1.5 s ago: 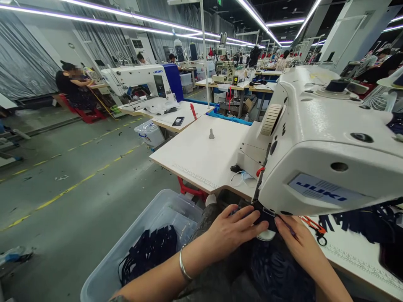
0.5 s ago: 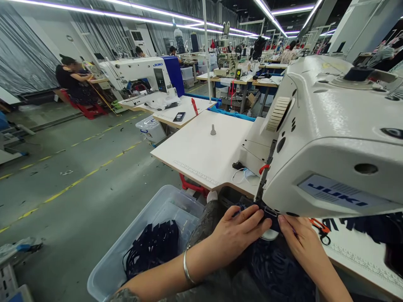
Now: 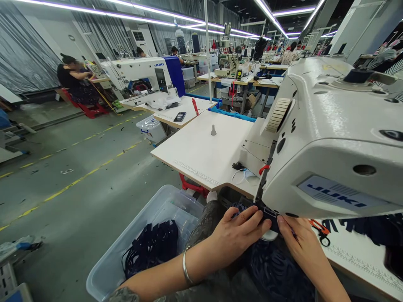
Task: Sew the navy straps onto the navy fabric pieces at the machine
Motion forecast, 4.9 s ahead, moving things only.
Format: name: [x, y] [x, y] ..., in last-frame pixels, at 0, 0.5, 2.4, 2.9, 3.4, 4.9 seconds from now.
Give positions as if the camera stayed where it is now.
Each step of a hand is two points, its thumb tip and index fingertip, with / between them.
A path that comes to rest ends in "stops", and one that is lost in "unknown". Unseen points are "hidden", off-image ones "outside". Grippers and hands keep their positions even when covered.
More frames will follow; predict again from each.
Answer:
navy patterned fabric piece: [277, 268] [271, 266] [268, 270] [255, 248] [252, 271] [275, 290]
navy strap: [272, 217] [270, 215] [192, 218] [174, 199] [243, 228] [271, 249]
left hand: [253, 231]/[268, 224] [252, 232]/[264, 222] [176, 215]/[170, 219] [148, 190]/[153, 188] [239, 214]/[238, 221] [265, 259]/[262, 254]

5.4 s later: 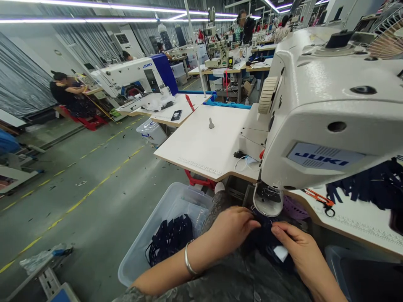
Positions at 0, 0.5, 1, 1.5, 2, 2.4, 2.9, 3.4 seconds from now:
navy patterned fabric piece: [268, 243] [270, 249] [272, 251] [274, 241] [278, 251] [278, 243] [286, 243] [285, 244]
navy strap: [266, 223] [269, 226] [286, 235] [298, 249] [295, 234] [289, 202] [277, 198] [276, 197]
left hand: [259, 223]/[257, 221] [268, 239]/[268, 242] [269, 238]/[267, 239] [275, 242]/[272, 239] [279, 237]/[271, 236] [274, 213]/[275, 204] [272, 219]/[275, 208] [277, 216]/[274, 199]
right hand: [271, 227]/[268, 227] [271, 230]/[264, 228] [278, 237]/[275, 234] [280, 240]/[283, 243] [281, 231]/[279, 229] [276, 203]/[277, 199] [281, 190]/[279, 183] [280, 185]/[275, 183]

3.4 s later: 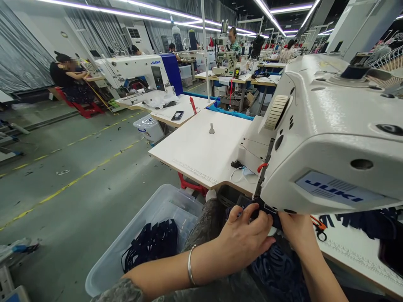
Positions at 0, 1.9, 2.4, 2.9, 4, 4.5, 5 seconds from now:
navy patterned fabric piece: [278, 270] [263, 223] [261, 257] [253, 254] [285, 279] [242, 245] [278, 279]
left hand: [271, 238]/[270, 218] [256, 240]/[241, 205] [223, 214]/[221, 207] [209, 231]/[208, 222] [254, 229]/[263, 245] [236, 226]/[232, 242] [282, 256]/[271, 276]
right hand: [276, 203]/[271, 200] [280, 209]/[281, 200] unknown

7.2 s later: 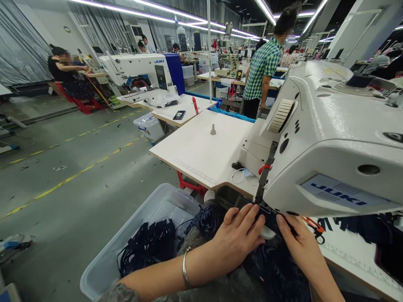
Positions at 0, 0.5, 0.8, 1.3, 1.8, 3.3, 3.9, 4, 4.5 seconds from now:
navy patterned fabric piece: [274, 264] [276, 268] [279, 263] [264, 259] [272, 266] [278, 264] [282, 276] [282, 272] [276, 262]
navy strap: hidden hidden hidden hidden hidden [329, 212] [310, 225] [290, 225] [290, 218]
left hand: [263, 240]/[264, 218] [267, 244]/[267, 221] [262, 238]/[263, 227] [235, 218]/[250, 213] [253, 234]/[268, 226] [251, 228]/[266, 218] [263, 285]/[263, 241] [277, 291]/[271, 233] [268, 245]/[280, 241]
right hand: [277, 219]/[271, 214] [280, 234]/[276, 232] [303, 257]/[298, 253] [272, 222]/[271, 230] [279, 215]/[281, 216] [335, 206]/[341, 216] [301, 222]/[298, 222] [292, 215]/[290, 214] [280, 216]/[284, 220]

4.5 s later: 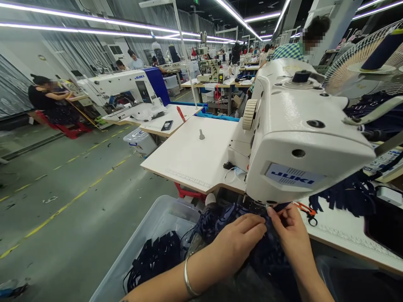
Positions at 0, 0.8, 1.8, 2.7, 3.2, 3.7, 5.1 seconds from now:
navy patterned fabric piece: [268, 252] [267, 252] [274, 254] [276, 255] [273, 259] [272, 255] [273, 256]
navy strap: [278, 208] [265, 211] [265, 209] [263, 208] stops
left hand: [259, 237]/[269, 231] [255, 237]/[267, 227] [258, 234]/[267, 222] [266, 233]/[266, 215] [268, 234]/[263, 214] [268, 237]/[261, 221] [271, 233]/[266, 212]

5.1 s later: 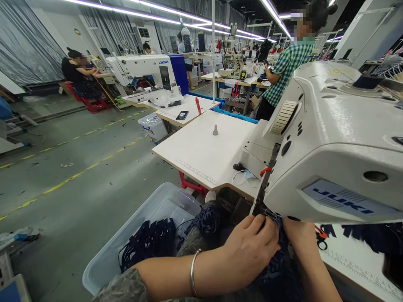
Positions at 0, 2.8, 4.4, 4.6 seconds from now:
navy patterned fabric piece: [280, 273] [273, 287] [273, 266] [273, 290]
left hand: [282, 248]/[277, 224] [248, 242]/[253, 242] [271, 295]/[270, 293] [278, 279]/[261, 264]

